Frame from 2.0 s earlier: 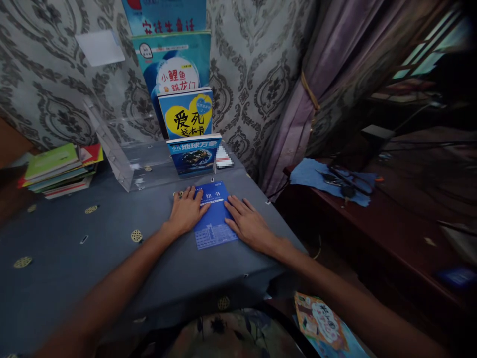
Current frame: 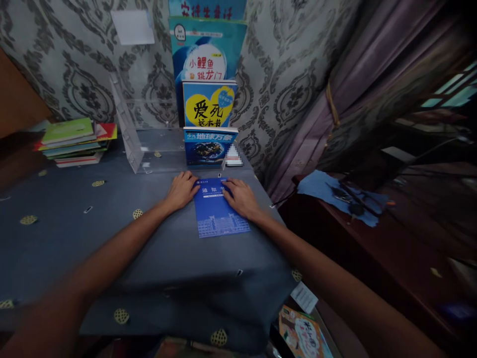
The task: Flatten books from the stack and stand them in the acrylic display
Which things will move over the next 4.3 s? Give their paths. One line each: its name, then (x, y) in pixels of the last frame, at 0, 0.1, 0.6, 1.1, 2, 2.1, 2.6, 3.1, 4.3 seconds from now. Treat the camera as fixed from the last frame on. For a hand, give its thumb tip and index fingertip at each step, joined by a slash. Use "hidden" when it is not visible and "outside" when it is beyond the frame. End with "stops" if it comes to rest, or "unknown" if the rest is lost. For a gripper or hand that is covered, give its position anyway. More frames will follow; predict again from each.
dark blue notice booklet: (220, 207) (220, 208) (221, 207) (220, 204) (216, 194) (212, 190) (210, 174) (208, 148) (209, 122)
left hand: (198, 185)/(199, 181) (199, 186)/(199, 181) (202, 188)/(196, 181) (199, 183)/(197, 175) (199, 189)/(198, 189) (198, 184)/(197, 185) (196, 168)/(192, 174) (193, 143)/(189, 151) (188, 126)/(188, 133)
right hand: (223, 190)/(221, 183) (223, 189)/(221, 182) (224, 190)/(221, 181) (225, 191)/(227, 174) (229, 182)/(232, 183) (227, 183)/(229, 183) (224, 172)/(225, 174) (222, 147)/(223, 150) (225, 132)/(225, 134)

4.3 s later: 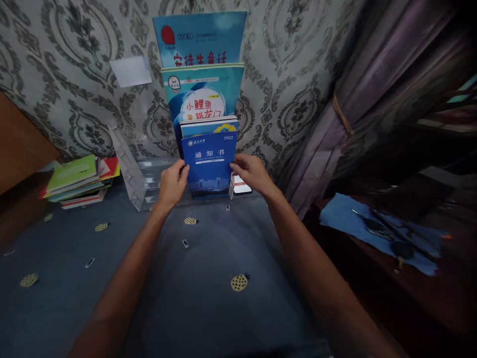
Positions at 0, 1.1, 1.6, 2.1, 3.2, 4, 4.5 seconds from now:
dark blue notice booklet: (209, 163) (210, 174) (210, 174) (210, 174) (210, 176) (213, 184) (215, 184)
left hand: (188, 167)/(188, 174) (189, 176)/(187, 178) (189, 177)/(185, 178) (190, 177)/(185, 178) (190, 177)/(186, 178) (194, 185)/(187, 189) (192, 191)/(189, 189)
right hand: (228, 166)/(228, 168) (229, 177)/(231, 179) (231, 172)/(231, 171) (234, 170)/(232, 171) (234, 171)/(231, 173) (237, 180)/(236, 183) (243, 180)/(238, 183)

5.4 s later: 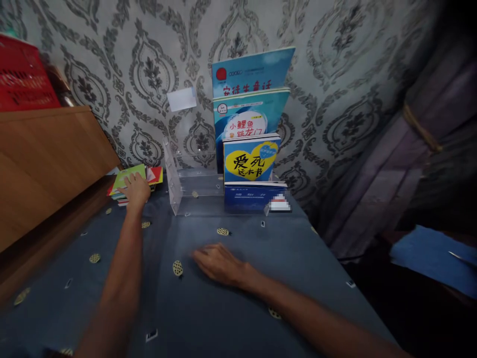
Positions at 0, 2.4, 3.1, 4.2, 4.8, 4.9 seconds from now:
green paperback with girl on cover: (128, 179) (140, 224) (150, 239) (220, 267) (262, 271) (262, 270)
left hand: (147, 179)/(140, 174) (138, 211)/(134, 208) (145, 226)/(139, 225) (197, 260)/(187, 257) (233, 255)/(232, 250) (233, 252)/(236, 245)

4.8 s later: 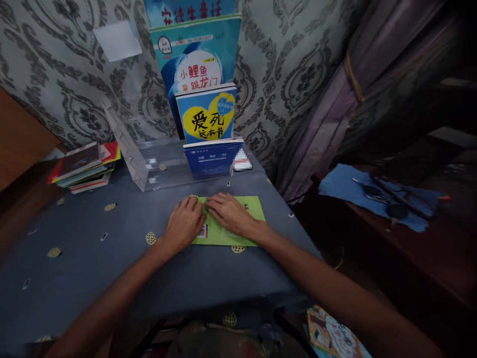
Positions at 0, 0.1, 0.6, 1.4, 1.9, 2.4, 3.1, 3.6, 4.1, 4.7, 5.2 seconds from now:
green paperback with girl on cover: (226, 221) (226, 220) (225, 220) (232, 218) (228, 211) (225, 211) (232, 210) (231, 220) stops
left hand: (203, 215)/(202, 211) (203, 212)/(205, 206) (204, 211)/(207, 204) (229, 242)/(227, 214) (215, 211)/(214, 198) (206, 205)/(208, 193) (214, 234)/(221, 212) (201, 207)/(211, 201) (210, 212)/(210, 204) (210, 212)/(211, 203) (220, 220)/(225, 209)
right hand: (209, 209)/(205, 208) (207, 213)/(201, 209) (209, 210)/(203, 210) (222, 200)/(221, 202) (220, 199)/(214, 195) (228, 196)/(223, 190) (247, 195)/(242, 189) (259, 226)/(258, 231) (213, 204)/(205, 199) (231, 195)/(219, 190) (238, 191)/(226, 187)

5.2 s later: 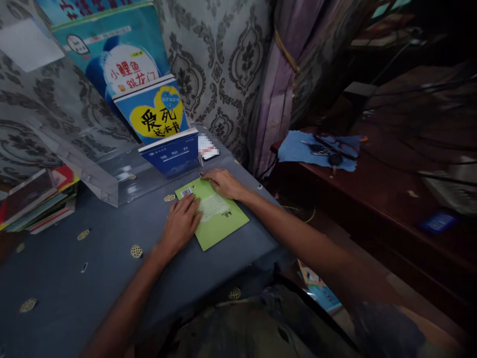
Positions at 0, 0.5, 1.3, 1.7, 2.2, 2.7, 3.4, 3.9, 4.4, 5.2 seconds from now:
green paperback with girl on cover: (211, 210) (211, 208) (195, 203) (194, 203) (194, 202) (195, 202) (196, 202) (196, 201) (196, 202) (210, 208)
left hand: (199, 212)/(202, 201) (239, 235)/(249, 221) (198, 229)/(208, 224) (219, 193)/(208, 187) (217, 186)/(211, 190) (213, 183)/(207, 189) (208, 231)/(209, 209) (200, 231)/(207, 224) (203, 231)/(206, 222) (189, 211)/(193, 209)
right hand: (211, 180)/(199, 179) (209, 181)/(199, 180) (214, 173)/(203, 172) (219, 166)/(209, 163) (221, 163)/(212, 161) (221, 161)/(213, 160) (214, 172)/(207, 173) (213, 174)/(206, 175) (213, 174)/(206, 175) (210, 178)/(205, 180)

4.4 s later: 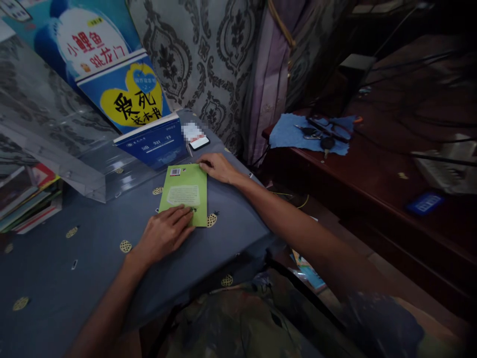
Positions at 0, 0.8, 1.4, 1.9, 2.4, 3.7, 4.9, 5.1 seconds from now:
green paperback with girl on cover: (183, 194) (199, 200) (199, 202) (209, 196) (174, 170) (160, 182) (168, 217) (172, 217)
left hand: (191, 223)/(194, 214) (176, 204)/(181, 201) (172, 205)/(192, 198) (179, 201)/(187, 188) (160, 190)/(166, 194) (114, 170)/(144, 168) (160, 186)/(165, 186) (164, 187)/(166, 188)
right hand: (201, 165)/(194, 166) (198, 169)/(194, 171) (196, 172)/(191, 172) (195, 171)/(191, 171) (197, 148)/(188, 166) (175, 167)/(180, 182) (181, 181)/(182, 179) (184, 182)/(186, 181)

